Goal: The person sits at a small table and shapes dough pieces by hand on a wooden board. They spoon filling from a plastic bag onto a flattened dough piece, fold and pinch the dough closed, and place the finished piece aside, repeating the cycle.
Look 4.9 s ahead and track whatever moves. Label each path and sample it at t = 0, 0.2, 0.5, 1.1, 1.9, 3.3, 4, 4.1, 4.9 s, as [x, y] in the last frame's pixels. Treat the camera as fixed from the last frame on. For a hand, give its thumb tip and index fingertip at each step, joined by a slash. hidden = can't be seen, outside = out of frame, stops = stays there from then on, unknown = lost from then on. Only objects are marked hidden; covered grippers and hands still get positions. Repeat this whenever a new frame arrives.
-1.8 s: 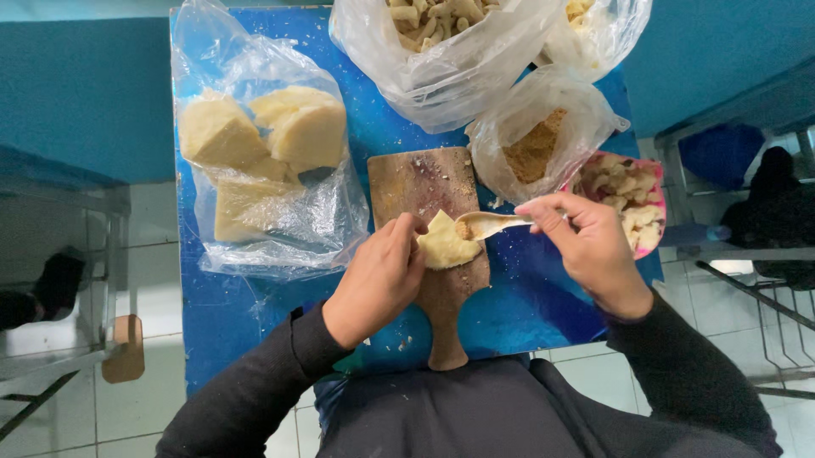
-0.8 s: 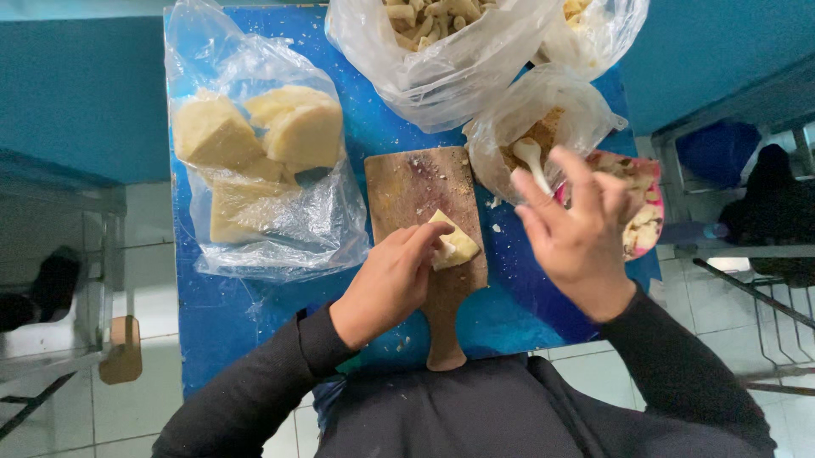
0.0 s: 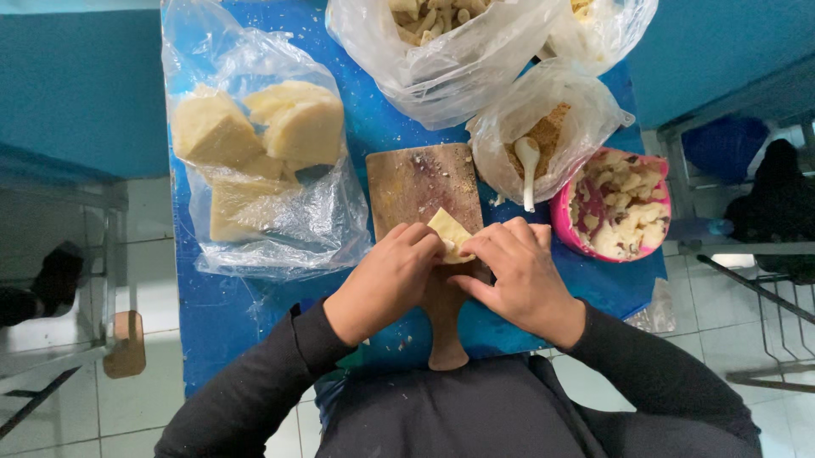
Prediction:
thin triangular dough wrapper: [450, 237] [449, 237] [452, 237] [447, 232] [446, 228] [442, 222] [443, 221] [443, 219] [445, 201]
left hand: [427, 272]/[436, 259] [433, 257]/[434, 251] [435, 262]/[436, 255] [431, 272]/[443, 255] [440, 247]/[440, 229] [431, 249]/[435, 242] [425, 248]/[432, 235] [424, 242]/[431, 231] [431, 233]/[434, 194]
right hand: [457, 284]/[462, 252] [462, 262]/[465, 241] [475, 248]/[479, 229] [468, 267]/[458, 245] [455, 245]/[464, 242] [461, 243]/[450, 233] [453, 235]/[452, 230] [452, 229]/[450, 224] [462, 210]/[451, 185]

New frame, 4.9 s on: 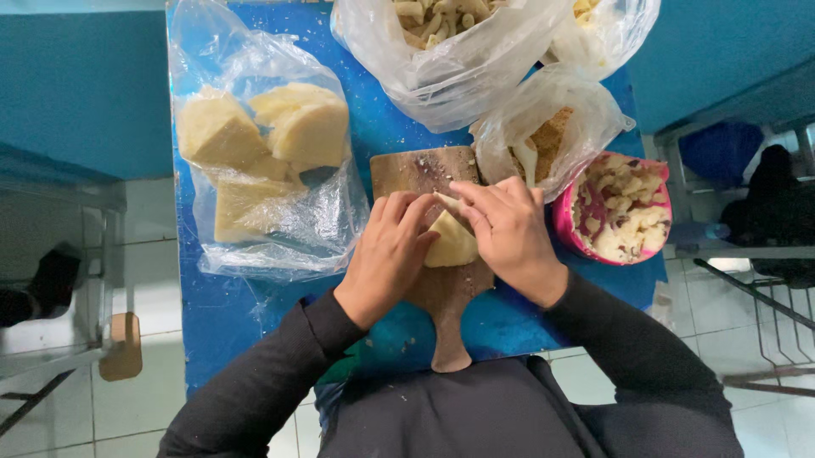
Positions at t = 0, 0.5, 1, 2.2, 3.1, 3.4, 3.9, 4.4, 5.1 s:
white plastic spoon: [528, 164] [528, 164] [528, 164] [550, 151] [564, 155] [534, 196] [468, 252] [552, 160] [528, 160]
thin triangular dough wrapper: [447, 204] [450, 221] hidden hidden hidden hidden hidden hidden hidden
left hand: [433, 236]/[436, 197] [444, 227]/[439, 213] [438, 230]/[429, 218] [425, 251]/[415, 243] [425, 251]/[415, 240] [418, 256]/[406, 247] [420, 255]/[413, 250] [423, 254]/[417, 238] [421, 252]/[416, 242]
right hand: [464, 213]/[453, 188] [460, 235]/[451, 215] [530, 101]/[548, 6] [570, 132]/[564, 135] [607, 135]/[594, 139] [580, 178]/[568, 178] [498, 282]/[482, 271] [555, 195]/[556, 176] [550, 259]/[573, 232]

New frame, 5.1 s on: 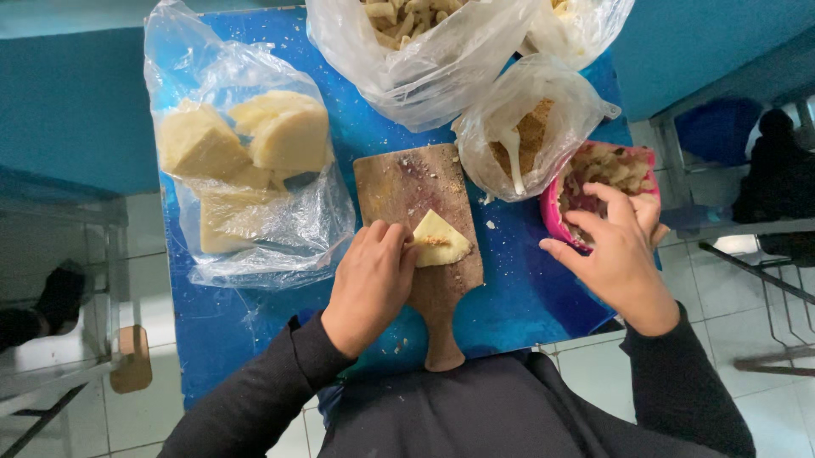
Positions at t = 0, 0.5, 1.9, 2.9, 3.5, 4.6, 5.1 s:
left hand: [414, 252]/[408, 242] [415, 253]/[409, 243] [423, 253]/[419, 234] [423, 252]/[420, 233] [420, 253]/[416, 232] [427, 252]/[433, 230] [429, 254]/[431, 229]
right hand: [545, 251]/[567, 223] [562, 252]/[578, 233] [489, 225]/[447, 203] [505, 248]/[461, 216] [510, 271]/[466, 244] [465, 256]/[472, 252] [463, 253]/[456, 237]

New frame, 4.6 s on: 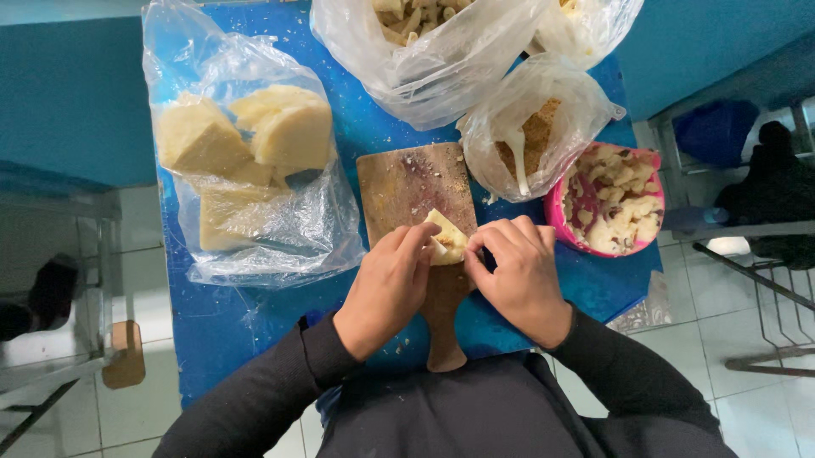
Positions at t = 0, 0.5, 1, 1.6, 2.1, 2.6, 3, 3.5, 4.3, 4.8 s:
thin triangular dough wrapper: [446, 239] [443, 239] [440, 234] [441, 234] [440, 231] [441, 224] [438, 221] [433, 219] stops
left hand: [428, 252]/[435, 230] [430, 253]/[433, 229] [426, 264]/[445, 238] [427, 261]/[432, 251] [433, 254]/[431, 245] [436, 241]/[429, 236] [426, 248]/[433, 238] [422, 236]/[420, 229] [416, 233]/[421, 228] [417, 229]/[420, 220]
right hand: [466, 256]/[473, 251] [464, 252]/[458, 236] [459, 248]/[455, 218] [463, 261]/[453, 243] [455, 248]/[457, 241] [449, 238]/[459, 239] [455, 242]/[445, 234] [447, 240]/[440, 233] [441, 226]/[444, 224] [444, 225]/[435, 214]

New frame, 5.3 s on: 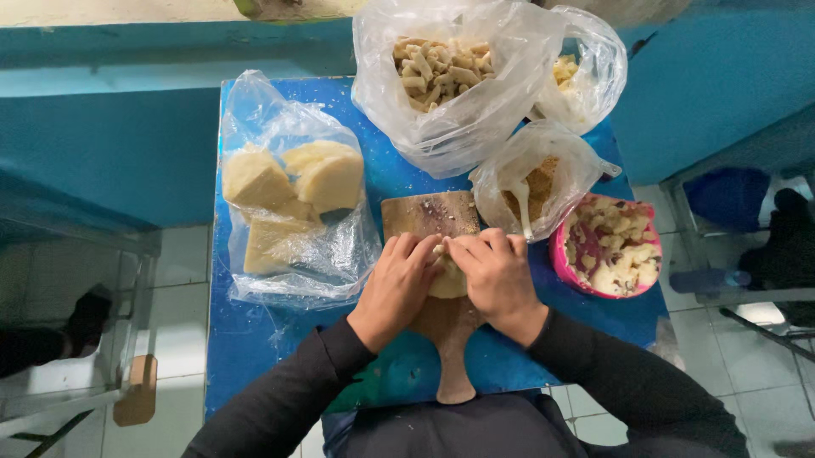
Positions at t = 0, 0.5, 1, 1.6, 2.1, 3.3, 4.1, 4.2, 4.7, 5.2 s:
thin triangular dough wrapper: [442, 247] [448, 250] [463, 252] [453, 249] [451, 247] hidden hidden hidden hidden hidden
left hand: [438, 269]/[440, 236] [441, 260]/[445, 245] [448, 256]/[448, 243] [446, 255]/[448, 237] [447, 252]/[453, 245] [420, 281]/[412, 270] [430, 284]/[421, 280] stops
right hand: [464, 263]/[446, 238] [456, 262]/[455, 245] [470, 262]/[465, 238] [468, 262]/[457, 244] [471, 261]/[470, 247] [546, 287]/[569, 266] [506, 288]/[489, 260] [493, 283]/[459, 255] [487, 273]/[449, 246] [501, 279]/[466, 246]

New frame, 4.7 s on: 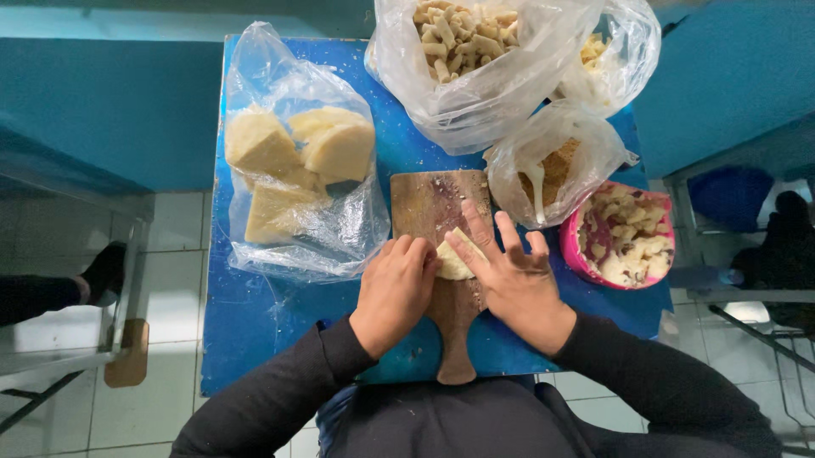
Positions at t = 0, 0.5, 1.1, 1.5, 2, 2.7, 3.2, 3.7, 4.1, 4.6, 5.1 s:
white plastic spoon: [537, 186] [537, 186] [537, 186] [537, 186] [538, 186] [553, 156] [569, 173] [499, 246] [477, 270] [534, 186] [534, 186]
left hand: [438, 262]/[427, 260] [437, 262]/[427, 260] [430, 269]/[423, 258] [426, 270]/[422, 258] [432, 271]/[424, 266] [441, 270]/[431, 267] [438, 263]/[435, 242] [438, 267]/[434, 244] [437, 266]/[436, 242] [437, 270]/[452, 243] [449, 271]/[450, 262]
right hand: [490, 257]/[455, 227] [505, 263]/[472, 229] [492, 296]/[449, 268] [486, 298]/[443, 268] [534, 232]/[539, 209] [562, 156]/[562, 152] [599, 162]/[590, 162] [533, 244]/[527, 238] [514, 307]/[493, 285] [544, 223]/[542, 188] [486, 272]/[481, 258]

